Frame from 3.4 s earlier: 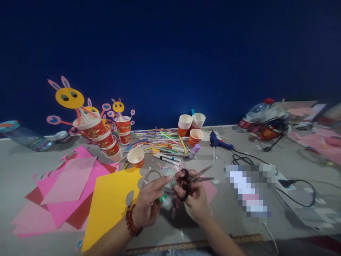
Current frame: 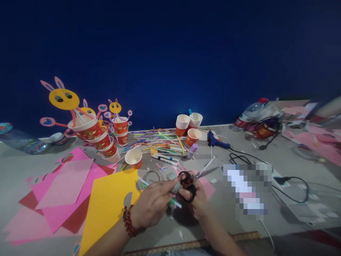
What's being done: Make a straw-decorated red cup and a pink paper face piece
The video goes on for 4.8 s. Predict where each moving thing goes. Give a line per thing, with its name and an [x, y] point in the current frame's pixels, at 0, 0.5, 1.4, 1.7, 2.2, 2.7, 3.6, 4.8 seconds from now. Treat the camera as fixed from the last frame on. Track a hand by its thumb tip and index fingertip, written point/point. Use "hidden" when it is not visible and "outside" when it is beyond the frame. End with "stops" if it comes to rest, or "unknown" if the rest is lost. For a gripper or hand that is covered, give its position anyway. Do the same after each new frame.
black-handled scissors: [196, 178] [209, 161] [208, 174] [207, 171] [206, 167] [203, 170] stops
small clear tape roll: [175, 184] [186, 174] [202, 159] stops
bundle of green and pale blue straws: [165, 197] [162, 197] [159, 191] [158, 190] [157, 189] [156, 186] [157, 187] [161, 202]
left hand: [167, 201]/[177, 200] [163, 200]/[169, 197] [160, 192]/[164, 190] [160, 192]/[164, 190] [159, 190]/[163, 189] [158, 187]/[161, 187] [157, 188]/[160, 188] [164, 179]/[165, 183]
right hand: [179, 189]/[183, 179] [208, 170]/[211, 163] [213, 179]/[214, 174] [214, 176]/[216, 177] [213, 172]/[211, 169] [197, 152]/[198, 150] [187, 154]/[190, 154] [166, 177]/[170, 179]

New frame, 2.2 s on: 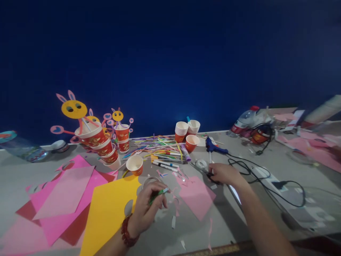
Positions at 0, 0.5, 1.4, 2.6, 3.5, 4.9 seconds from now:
bundle of green and pale blue straws: [159, 193] [158, 191] [158, 191] [162, 207] [164, 204] [159, 206]
left hand: [160, 195]/[164, 194] [159, 192]/[162, 192] [159, 192]/[161, 193] [165, 184]/[166, 189] [162, 183]/[163, 187] [162, 181]/[162, 184]
right hand: [213, 178]/[210, 174] [196, 157]/[197, 156] [187, 160]/[189, 160] [167, 181]/[171, 184] [166, 182]/[171, 187] [164, 184]/[169, 187]

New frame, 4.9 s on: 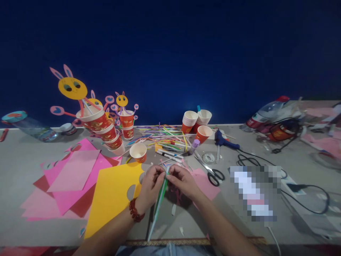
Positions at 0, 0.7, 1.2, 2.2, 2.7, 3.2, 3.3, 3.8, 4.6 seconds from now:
bundle of green and pale blue straws: [161, 195] [166, 193] [167, 190] [169, 199] [168, 195] [166, 188] [167, 186] [168, 184] [176, 174]
left hand: [165, 172]/[165, 175] [172, 181]/[169, 175] [169, 178]/[168, 175] [174, 188]/[168, 185] [173, 189]/[168, 185] [172, 186]/[168, 184] [173, 188]/[169, 186] [168, 189]/[168, 194] [144, 162]/[137, 144]
right hand: [167, 175]/[172, 178] [171, 169]/[178, 177] [169, 170]/[177, 178] [167, 171]/[173, 183] [169, 170]/[174, 180] [169, 172]/[170, 174] [169, 172]/[171, 174] [172, 169]/[172, 171] [188, 162]/[185, 161]

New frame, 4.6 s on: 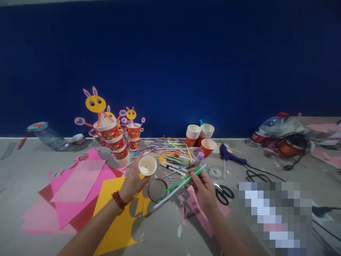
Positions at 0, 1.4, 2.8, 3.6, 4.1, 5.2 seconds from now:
bundle of green and pale blue straws: [181, 185] [187, 203] [186, 204] [174, 204] [174, 204] [183, 208]
red paper cup: [147, 168] [164, 190] [167, 197] [169, 196] [168, 193] [170, 202]
left hand: [149, 173]/[143, 154] [165, 199]/[164, 178] [172, 215]/[168, 184] [174, 214]/[172, 183] [172, 209]/[167, 177] [172, 223]/[171, 182]
right hand: [193, 173]/[190, 172] [186, 206]/[180, 199] [179, 200]/[173, 199] [172, 205]/[166, 203] [171, 205]/[161, 192] [183, 217]/[166, 202]

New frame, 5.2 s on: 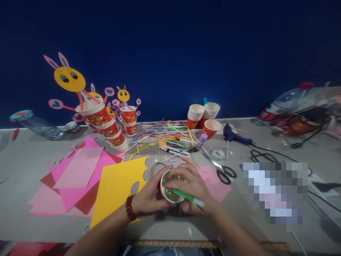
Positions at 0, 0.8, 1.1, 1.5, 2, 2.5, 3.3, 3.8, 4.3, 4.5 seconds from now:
bundle of green and pale blue straws: [185, 196] [189, 211] [191, 210] [192, 214] [193, 208] [192, 205] [195, 206] [193, 190] [179, 170] [185, 174]
left hand: [173, 206]/[171, 167] [178, 206]/[176, 170] [179, 208]/[175, 169] [177, 207]/[178, 171] [176, 201]/[176, 168] [178, 200]/[177, 168] [171, 193]/[180, 172] [175, 200]/[169, 165] [174, 210]/[168, 167] [177, 213]/[173, 172]
right hand: [185, 207]/[166, 189] [175, 182]/[171, 186] [174, 184]/[171, 189] [175, 186]/[174, 192] [175, 184]/[174, 189] [174, 185]/[174, 193] [181, 188]/[187, 195] [189, 163]/[191, 170] [181, 175]/[177, 172] [178, 178]/[177, 175]

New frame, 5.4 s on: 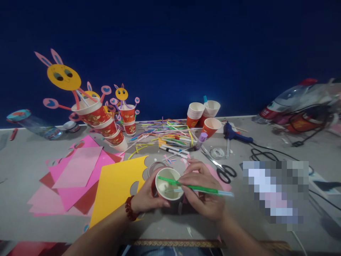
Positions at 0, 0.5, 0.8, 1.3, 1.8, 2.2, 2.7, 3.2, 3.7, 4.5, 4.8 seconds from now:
bundle of green and pale blue straws: [195, 187] [191, 183] [193, 185] [187, 185] [179, 178] [181, 180] [181, 185] [180, 183] [178, 183] [174, 181] [173, 180]
left hand: [168, 210]/[171, 168] [169, 206]/[169, 168] [172, 206]/[170, 167] [178, 207]/[173, 168] [173, 205]/[170, 166] [176, 207]/[172, 168] [176, 206]/[172, 168] [178, 207]/[173, 167] [158, 179]/[168, 169] [153, 173]/[162, 170] [152, 171]/[154, 173]
right hand: [183, 184]/[176, 185] [178, 183]/[179, 186] [175, 183]/[173, 183] [174, 182]/[171, 182] [177, 181]/[176, 183] [173, 183]/[172, 180] [172, 185]/[169, 183] [171, 184]/[170, 185] [168, 185]/[168, 185] [168, 184]/[164, 178] [159, 198]/[161, 172]

